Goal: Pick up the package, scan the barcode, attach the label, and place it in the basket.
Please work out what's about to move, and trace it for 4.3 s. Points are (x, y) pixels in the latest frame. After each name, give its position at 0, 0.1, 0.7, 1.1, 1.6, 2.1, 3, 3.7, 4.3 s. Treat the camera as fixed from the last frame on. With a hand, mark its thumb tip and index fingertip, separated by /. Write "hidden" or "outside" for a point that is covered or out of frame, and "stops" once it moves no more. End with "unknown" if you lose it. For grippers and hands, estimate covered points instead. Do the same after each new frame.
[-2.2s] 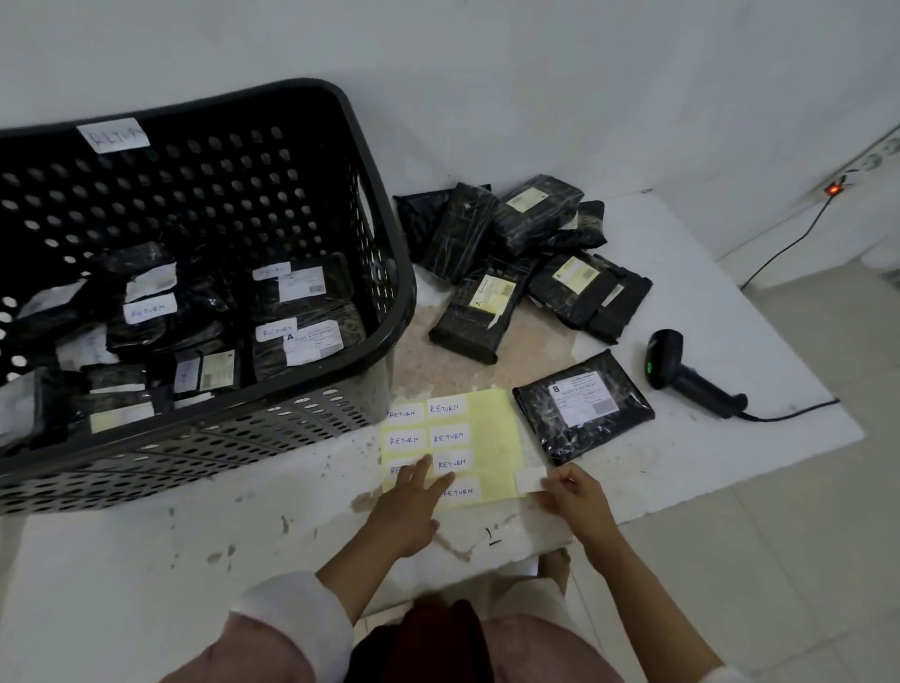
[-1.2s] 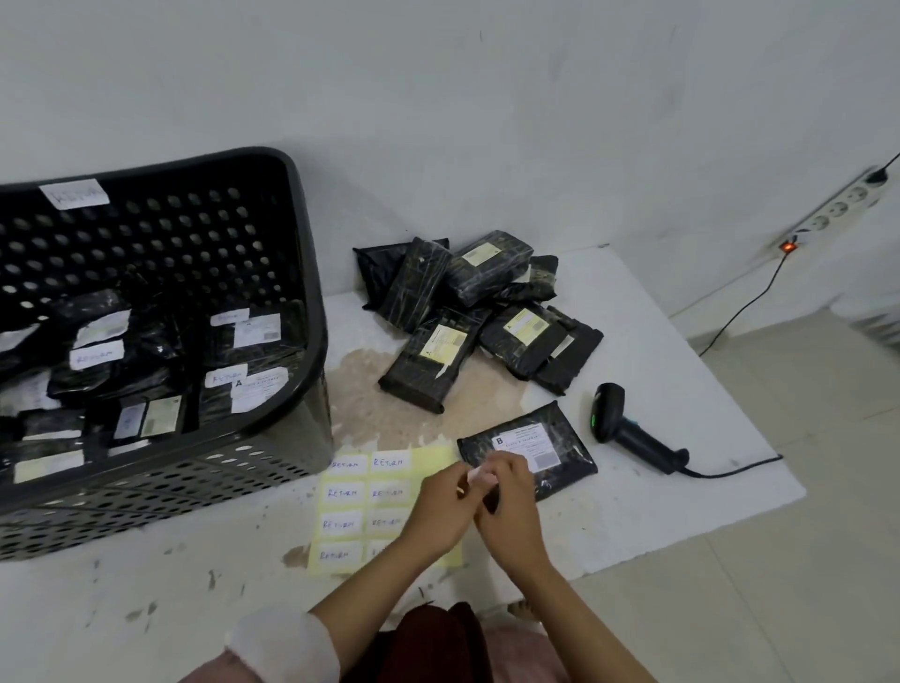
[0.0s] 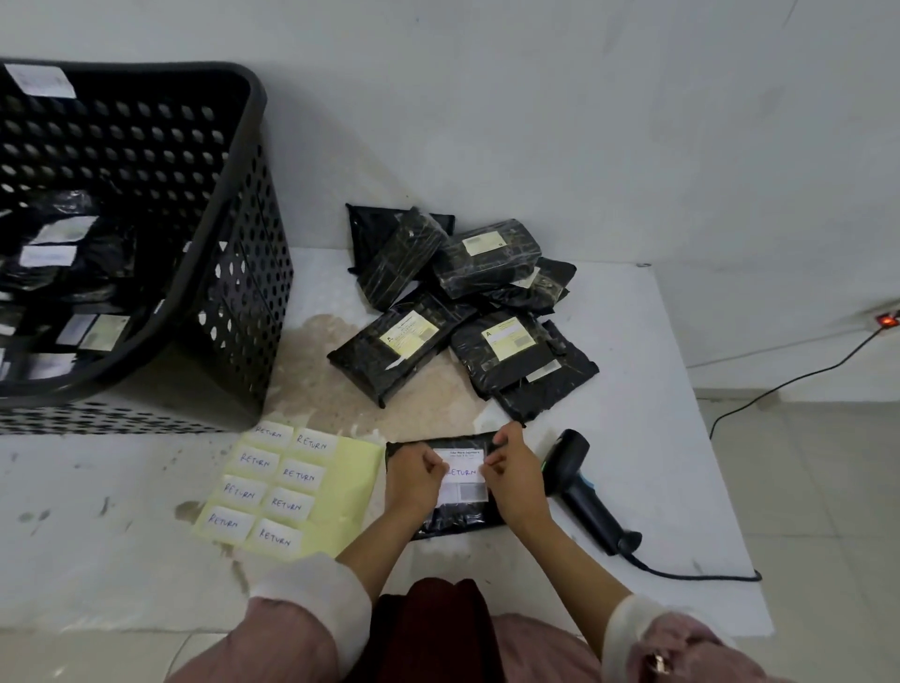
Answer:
flat black package with white shipping label: (456, 484) (456, 484) (456, 484) (456, 484) (456, 484) (441, 432) (258, 243) (46, 186) (196, 257)
white RETURN sticker: (463, 472) (461, 469) (455, 470) (456, 472) (454, 468) (453, 419) (277, 221) (68, 182) (213, 251)
left hand: (444, 463)/(443, 468) (443, 460)/(442, 466) (440, 466)/(435, 445) (426, 498)/(462, 457) (421, 512)/(430, 449) (438, 406)/(358, 393) (201, 156)/(128, 127) outside (173, 279)/(161, 232)
right hand: (489, 468)/(495, 448) (487, 468)/(491, 449) (483, 493)/(474, 468) (489, 527)/(474, 488) (492, 509)/(474, 455) (460, 437)/(471, 418) (249, 201)/(361, 146) (180, 145)/(203, 97) (220, 189)/(223, 142)

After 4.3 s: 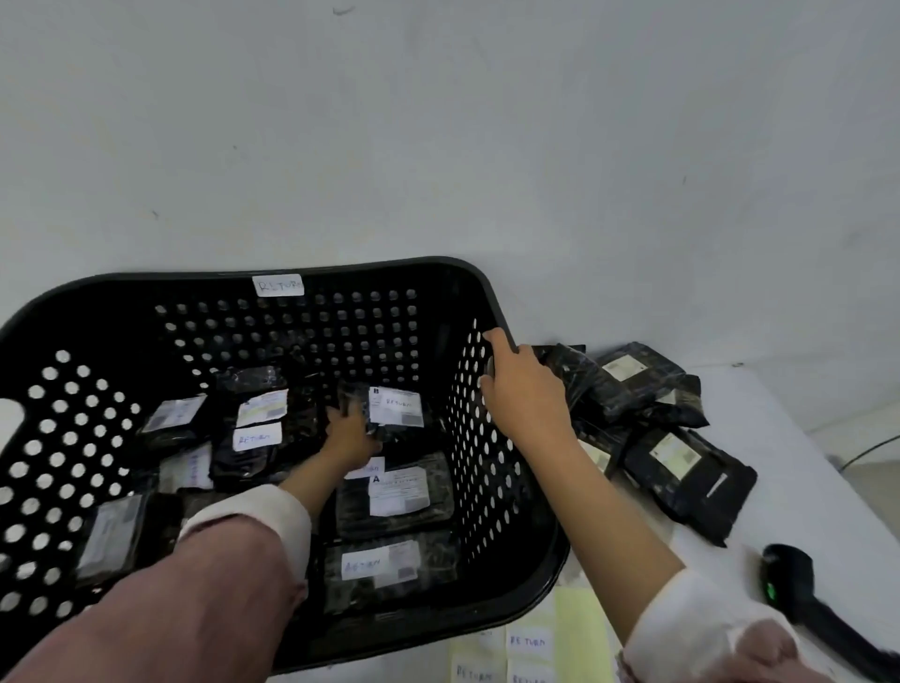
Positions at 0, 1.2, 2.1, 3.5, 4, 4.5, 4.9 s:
boxy black taped package with yellowish label: (633, 377) (633, 377) (633, 377) (668, 550) (649, 548) (653, 530) (663, 534)
black handheld barcode scanner: (817, 611) (817, 611) (817, 611) (817, 611) (820, 632) (862, 599) (892, 621)
left hand: (380, 443)/(354, 398) (561, 328)/(574, 328) (607, 455)/(614, 461) (644, 503)/(634, 520) (620, 528)/(590, 538) (629, 527)/(595, 520) (639, 531)/(602, 521)
right hand: (496, 370)/(491, 329) (546, 381)/(538, 374) (653, 396)/(645, 414) (771, 514)/(761, 470) (813, 656)/(802, 620) (821, 597)/(838, 629) (840, 611)/(875, 661)

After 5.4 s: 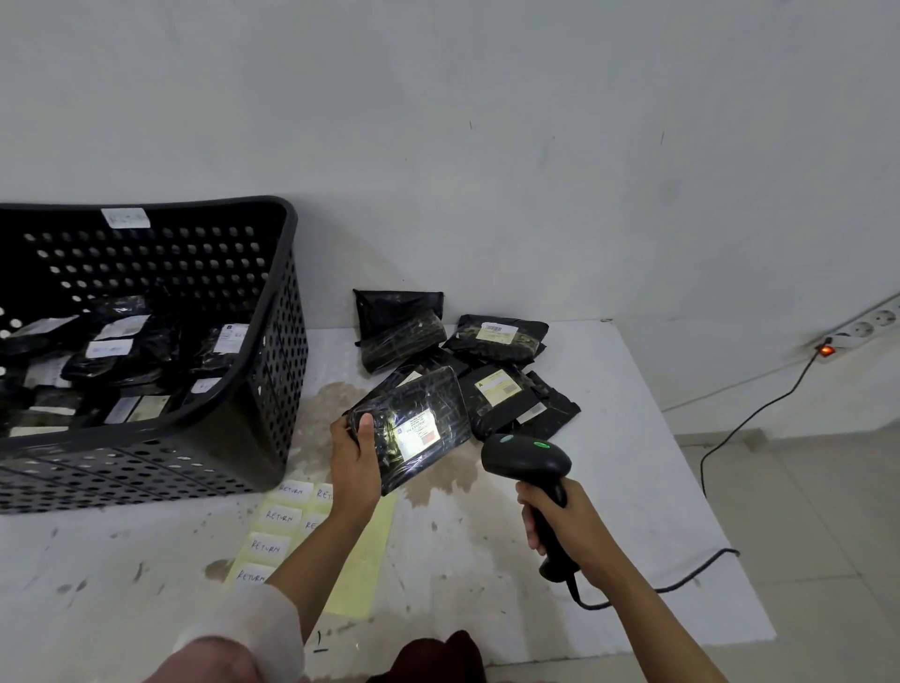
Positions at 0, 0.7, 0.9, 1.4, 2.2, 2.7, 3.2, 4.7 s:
boxy black taped package with yellowish label: (412, 430) (467, 517) (479, 519) (469, 518) stops
black handheld barcode scanner: (543, 490) (584, 513) (583, 520) (589, 519) (593, 528) stops
white RETURN sticker: hidden (308, 554) (308, 554) (308, 554) (308, 554) (308, 554) (308, 554) (337, 520)
left hand: (364, 416)/(356, 415) (407, 475)/(420, 516) (417, 485)/(432, 509) (351, 504)/(367, 504) (253, 562)/(277, 531) (249, 608)/(279, 561) (244, 618)/(279, 561) (350, 522)/(351, 536)
right hand: (517, 486)/(521, 513) (573, 534)/(595, 514) (570, 535)/(598, 520) (581, 534)/(614, 508) (483, 482)/(486, 470) (295, 602)/(310, 589) (320, 607)/(317, 592) (336, 543)/(349, 522)

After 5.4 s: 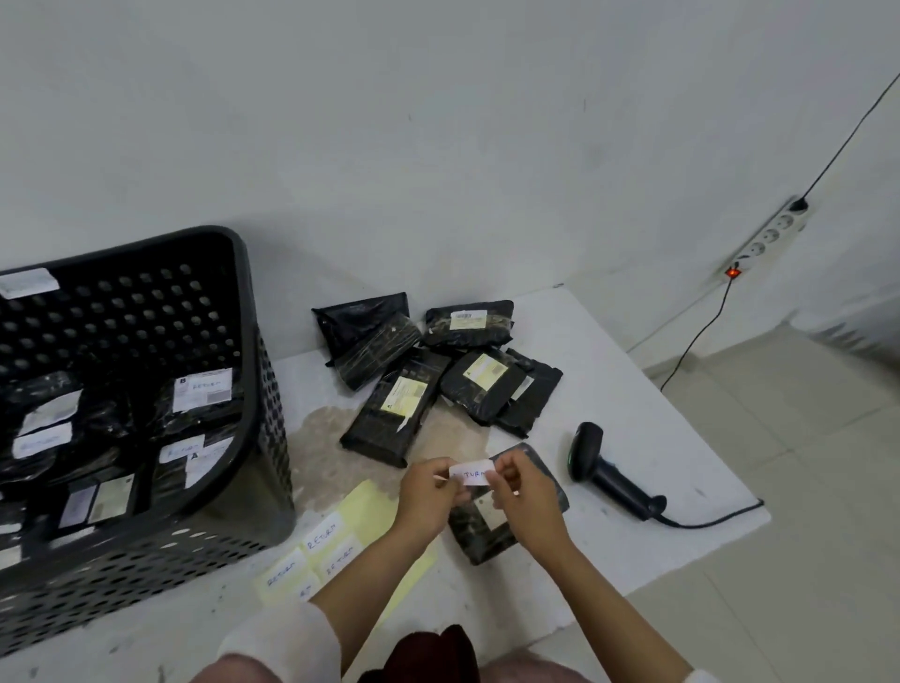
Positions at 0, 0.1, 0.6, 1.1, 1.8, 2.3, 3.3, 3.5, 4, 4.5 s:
boxy black taped package with yellowish label: (502, 507) (502, 507) (502, 507) (502, 507) (502, 507) (502, 507) (502, 507) (488, 503) (484, 428) (353, 345)
white RETURN sticker: (472, 473) (478, 463) (476, 477) (472, 478) (481, 473) (479, 470) (479, 470) (462, 477) (475, 393) (325, 298)
left hand: (458, 475)/(467, 478) (464, 466)/(469, 461) (460, 490)/(454, 486) (462, 490)/(456, 487) (465, 484)/(453, 483) (454, 552)/(455, 499) (449, 503)/(425, 463) (461, 458)/(412, 449) (466, 365)/(461, 390) (292, 313)/(281, 285)
right hand: (490, 470)/(492, 474) (497, 460)/(499, 466) (487, 463)/(491, 468) (506, 518)/(482, 493) (494, 560)/(470, 478) (506, 564)/(472, 476) (503, 509)/(480, 463) (521, 528)/(475, 485) (476, 402)/(488, 360) (371, 277)/(374, 290)

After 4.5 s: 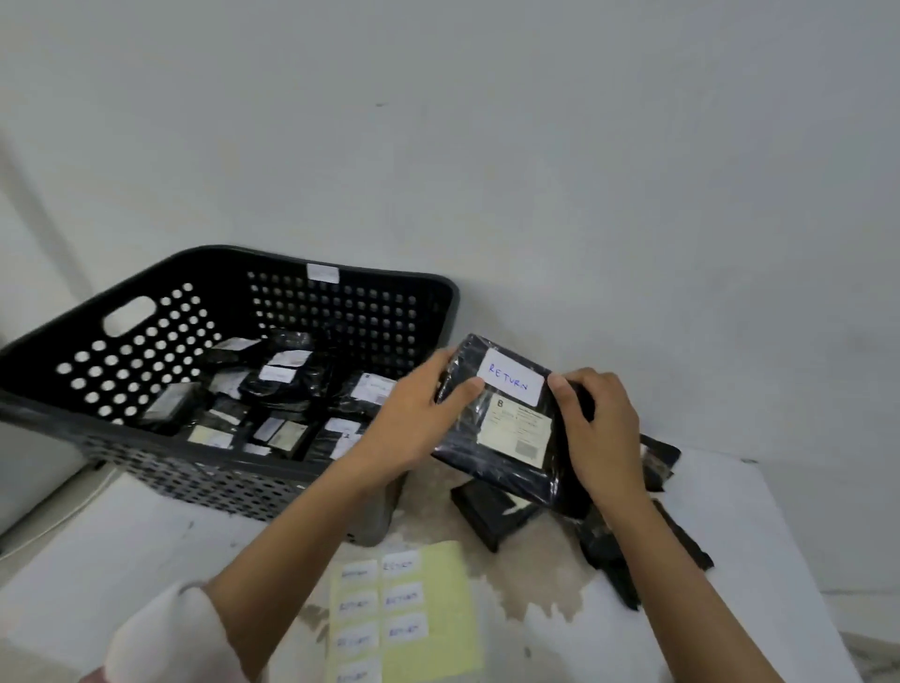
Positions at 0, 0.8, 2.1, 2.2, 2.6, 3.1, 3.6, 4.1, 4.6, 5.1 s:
boxy black taped package with yellowish label: (512, 424) (334, 406) (379, 376) stops
soft black package with barcode label: (655, 460) (655, 460) (655, 460) (655, 460) (655, 460) (655, 460) (623, 450) (631, 411) (593, 539) (554, 582)
white RETURN sticker: (510, 377) (328, 378) hidden hidden (376, 358) stops
left hand: (480, 378)/(482, 351) (318, 378)/(292, 378) (383, 333)/(388, 329) (390, 320)/(397, 315) (498, 355)/(510, 352) (559, 494)/(563, 497) (562, 484)/(567, 490) (576, 435)/(580, 418) (598, 508)/(582, 487) (538, 555)/(520, 535)
right hand: (554, 375)/(550, 386) (392, 346)/(420, 341) (401, 338)/(422, 335) (408, 333)/(420, 332) (493, 448)/(488, 451) (656, 549)/(647, 549) (650, 463)/(678, 480) (664, 395)/(664, 382) (617, 474)/(635, 429) outside

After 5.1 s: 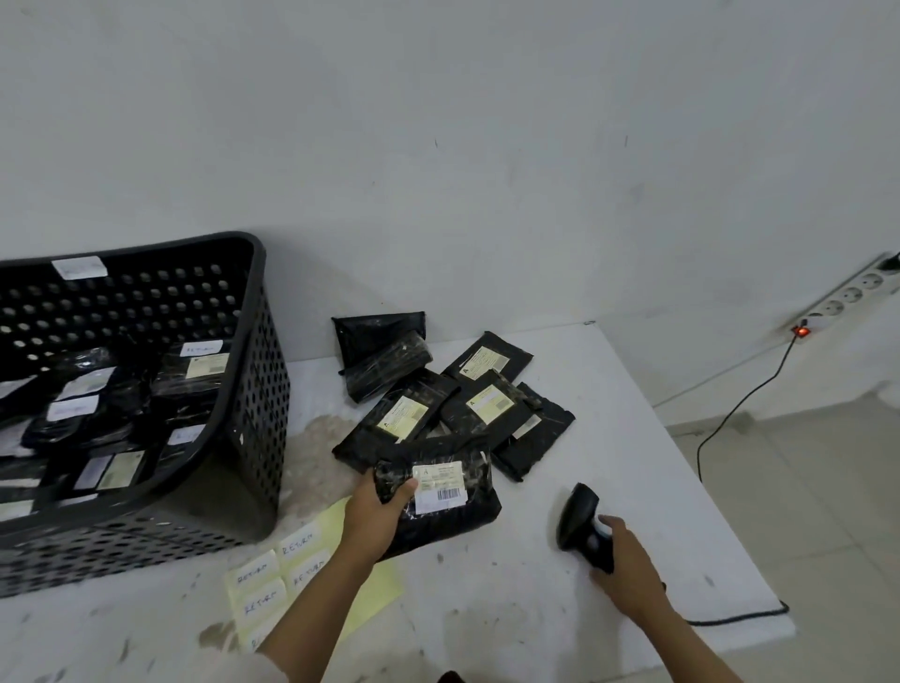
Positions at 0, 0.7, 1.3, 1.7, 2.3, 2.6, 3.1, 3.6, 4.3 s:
soft black package with barcode label: (439, 493) (388, 412) (386, 413) (384, 412) (415, 459) (461, 548) stops
black handheld barcode scanner: (595, 539) (548, 448) (552, 457) (553, 454) (551, 480) (571, 532) (574, 536) (562, 537) (562, 537)
left hand: (414, 477)/(397, 465) (367, 422)/(343, 411) (365, 423)/(344, 415) (364, 419)/(339, 409) (393, 453)/(380, 451) (432, 537)/(433, 535) (389, 551)/(387, 550) (269, 595)/(282, 588) (249, 661)/(276, 602)
right hand: (591, 576)/(600, 524) (518, 447)/(526, 470) (517, 456)/(533, 486) (517, 453)/(532, 483) (531, 494)/(538, 476) (561, 556)/(580, 540) (566, 559)/(581, 520) (555, 539)/(561, 515) (296, 606)/(308, 586)

